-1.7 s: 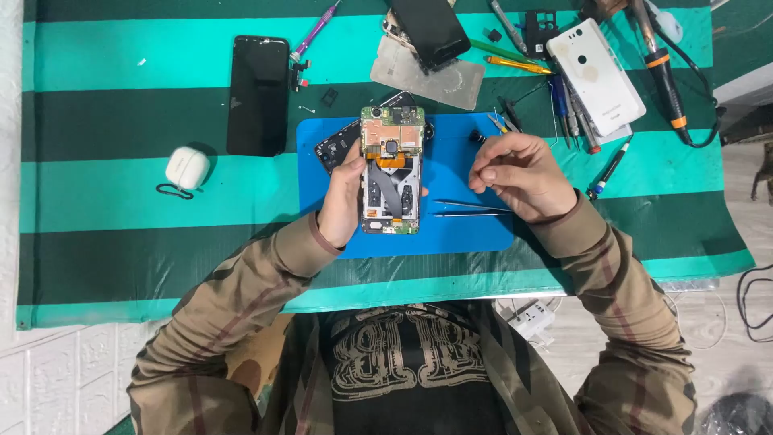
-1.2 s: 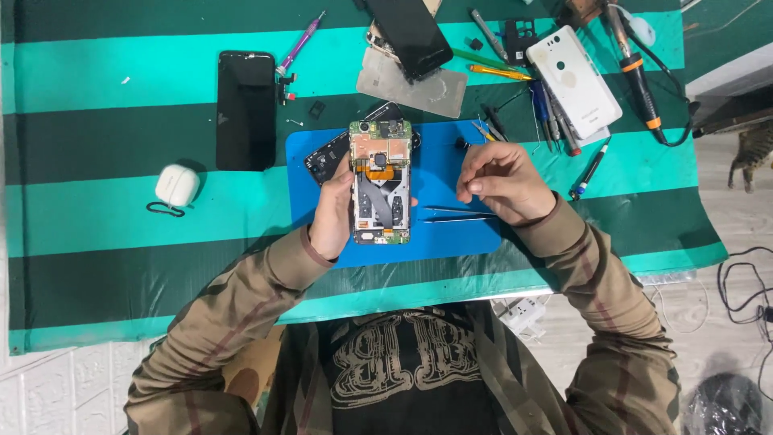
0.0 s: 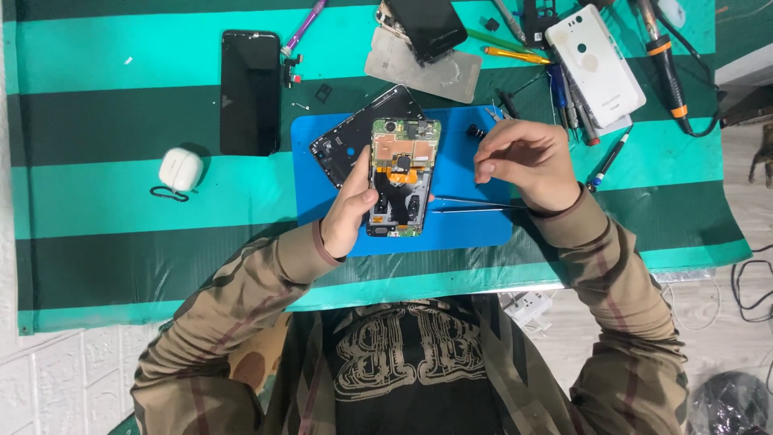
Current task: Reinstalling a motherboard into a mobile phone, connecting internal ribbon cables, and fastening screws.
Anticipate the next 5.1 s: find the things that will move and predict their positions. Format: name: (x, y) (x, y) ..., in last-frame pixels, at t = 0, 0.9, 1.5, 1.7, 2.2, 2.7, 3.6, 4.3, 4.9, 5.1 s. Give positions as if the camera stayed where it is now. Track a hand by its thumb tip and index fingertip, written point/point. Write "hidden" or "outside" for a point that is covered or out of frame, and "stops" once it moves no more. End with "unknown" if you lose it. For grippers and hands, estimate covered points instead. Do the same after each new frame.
opened phone with exposed motherboard: (402, 178) (415, 190) (417, 193) (411, 191) (397, 192) (405, 205) (412, 187) (408, 179) (404, 173) (405, 173)
left hand: (384, 186)/(392, 127) (395, 203)/(404, 143) (394, 201)/(400, 142) (369, 181)/(411, 144) (348, 160)/(396, 138) (360, 176)/(409, 147) (368, 189)/(398, 140) (359, 176)/(387, 136) (354, 176)/(380, 134) (355, 178)/(378, 135)
right hand: (479, 169)/(486, 151) (475, 176)/(482, 159) (465, 185)/(472, 167) (468, 182)/(477, 162) (459, 191)/(469, 173) (462, 183)/(469, 164) (462, 179)/(468, 162) (471, 163)/(472, 153) (468, 171)/(473, 153) (467, 173)/(473, 152)

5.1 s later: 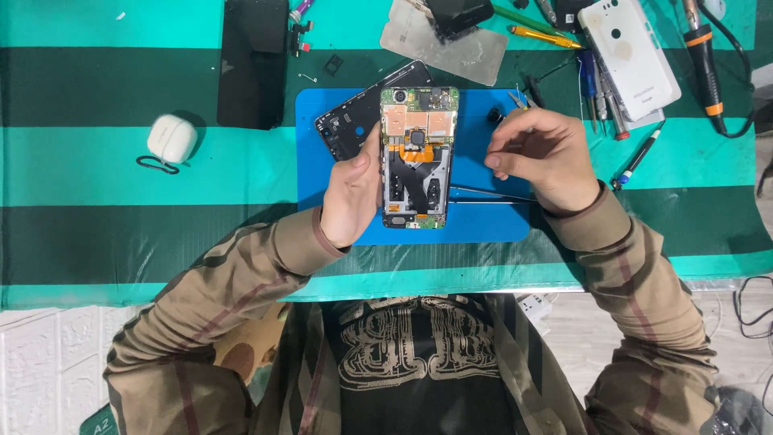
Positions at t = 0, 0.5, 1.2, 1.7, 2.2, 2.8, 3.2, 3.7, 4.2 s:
opened phone with exposed motherboard: (418, 157) (418, 157) (417, 157) (410, 150) (409, 149) (380, 138) (371, 141) (374, 129) (342, 102)
left hand: (363, 158)/(390, 115) (363, 161)/(391, 117) (363, 155)/(395, 111) (385, 175)/(390, 102) (379, 175)/(390, 97) (396, 198)/(309, 69) (380, 201)/(330, 67) (377, 179)/(352, 76) (395, 196)/(263, 68)

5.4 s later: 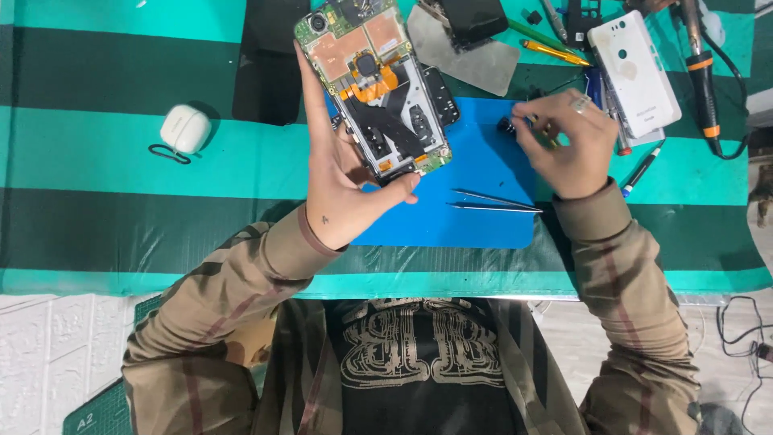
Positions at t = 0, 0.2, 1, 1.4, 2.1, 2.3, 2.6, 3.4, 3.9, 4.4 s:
opened phone with exposed motherboard: (373, 89) (380, 86) (382, 87) (394, 88) (405, 100) (400, 95) (440, 144) (457, 164) (453, 148) (428, 111)
left hand: (421, 170)/(306, 62) (425, 166)/(322, 53) (424, 163)/(327, 54) (426, 158)/(353, 51) (434, 171)/(372, 57) (434, 167)/(366, 54) (444, 210)/(425, 87) (452, 210)/(447, 125) (455, 218)/(442, 132) (441, 184)/(404, 97)
right hand: (512, 114)/(517, 115) (495, 106)/(500, 99) (510, 108)/(509, 98) (519, 131)/(529, 113) (552, 122)/(563, 110) (558, 123)/(570, 111) (571, 115)/(580, 109) (557, 112)/(565, 114) (524, 141)/(520, 123) (527, 134)/(525, 117)

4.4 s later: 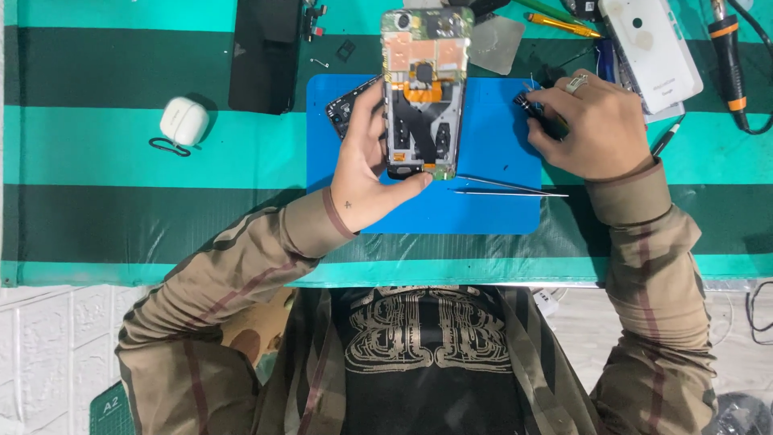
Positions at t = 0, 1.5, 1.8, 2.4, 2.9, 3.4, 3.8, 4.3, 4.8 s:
opened phone with exposed motherboard: (424, 94) (414, 161) (416, 214) (408, 191) stops
black phone back cover: (356, 106) (356, 106) (356, 106) (356, 106) (390, 99) (329, 17) (265, 14) (264, 20) (260, 36)
metal tweezers: (510, 190) (510, 190) (510, 190) (517, 181) (529, 185) stops
left hand: (436, 170)/(394, 80) (423, 148)/(415, 103) (431, 259)/(453, 162) (436, 199)/(435, 124) (386, 140)/(377, 68) (329, 68)/outside (283, 55)/outside (293, 67)/outside (354, 66)/(347, 39)
right hand: (530, 115)/(528, 97) (495, 124)/(497, 118) (523, 102)/(529, 99) (511, 185)/(523, 178) (515, 182)/(533, 173) stops

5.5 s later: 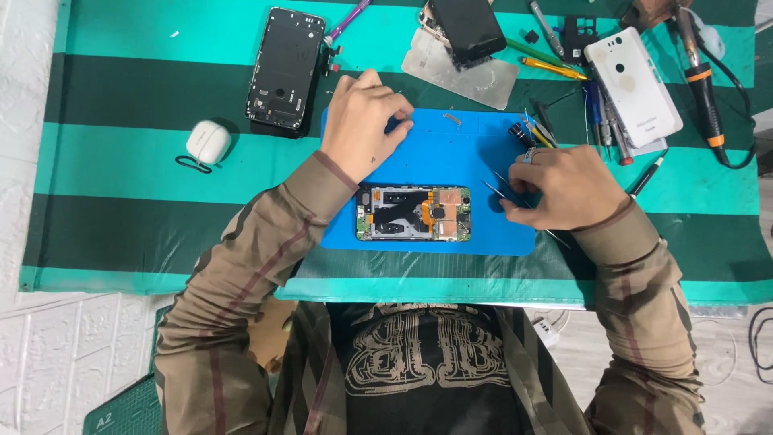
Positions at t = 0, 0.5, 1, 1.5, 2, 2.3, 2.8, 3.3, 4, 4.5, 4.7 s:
opened phone with exposed motherboard: (413, 213) (413, 213) (413, 213) (417, 213) (417, 215) (416, 213) (431, 205) stops
small metal bracket: (405, 120) (445, 151) (458, 193) (464, 189) (446, 196) (444, 195) (455, 190) (455, 189) (457, 188) hidden hidden
left hand: (411, 120)/(406, 116) (435, 147)/(446, 103) (453, 196)/(463, 150) (436, 221)/(423, 179) (410, 247)/(429, 189) (406, 242)/(417, 182) (418, 220)/(443, 180) (418, 220)/(447, 176) stops
right hand: (505, 201)/(527, 195) (482, 182)/(477, 173) (464, 192)/(464, 191) (467, 188)/(467, 181) (457, 201)/(455, 195) (454, 196)/(451, 190) (462, 193)/(459, 194) (462, 188)/(460, 191) (463, 187)/(463, 190) (460, 188)/(462, 180) (460, 192)/(464, 183)

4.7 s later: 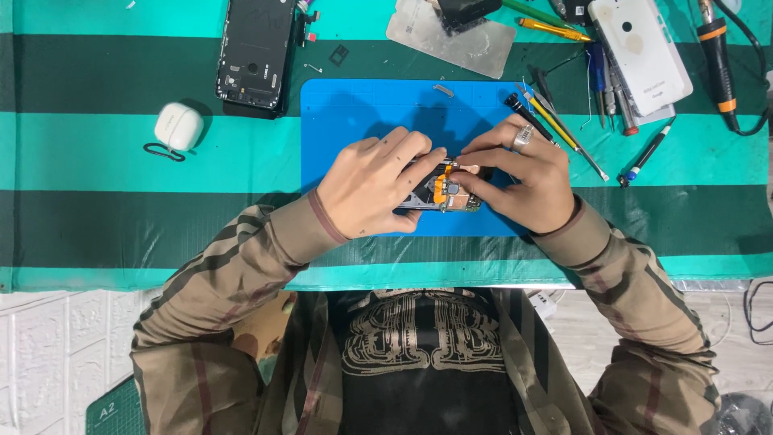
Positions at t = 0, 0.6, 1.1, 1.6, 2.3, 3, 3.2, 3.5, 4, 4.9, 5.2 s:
opened phone with exposed motherboard: (424, 188) (425, 188) (426, 189) (432, 183) (429, 181) (413, 200) (407, 205) stops
black precision screwdriver: (534, 123) (534, 123) (534, 123) (534, 123) (534, 123) (534, 123) (534, 123) (535, 118) (558, 113) (476, 131) (474, 131)
left hand: (410, 202)/(438, 154) (411, 201)/(439, 155) (412, 201)/(443, 155) (444, 188)/(441, 161) (441, 177)/(433, 167) (430, 178)/(425, 176) (425, 190)/(421, 185) (421, 183)/(418, 179) stops
right hand: (453, 173)/(456, 163) (455, 174)/(454, 163) (456, 177)/(457, 171) (453, 181)/(454, 154) (451, 181)/(455, 149) (562, 91)/(555, 80) (553, 95)/(551, 89) (549, 104)/(545, 104) (540, 117)/(553, 110) (462, 128)/(461, 137) (460, 128)/(459, 137)

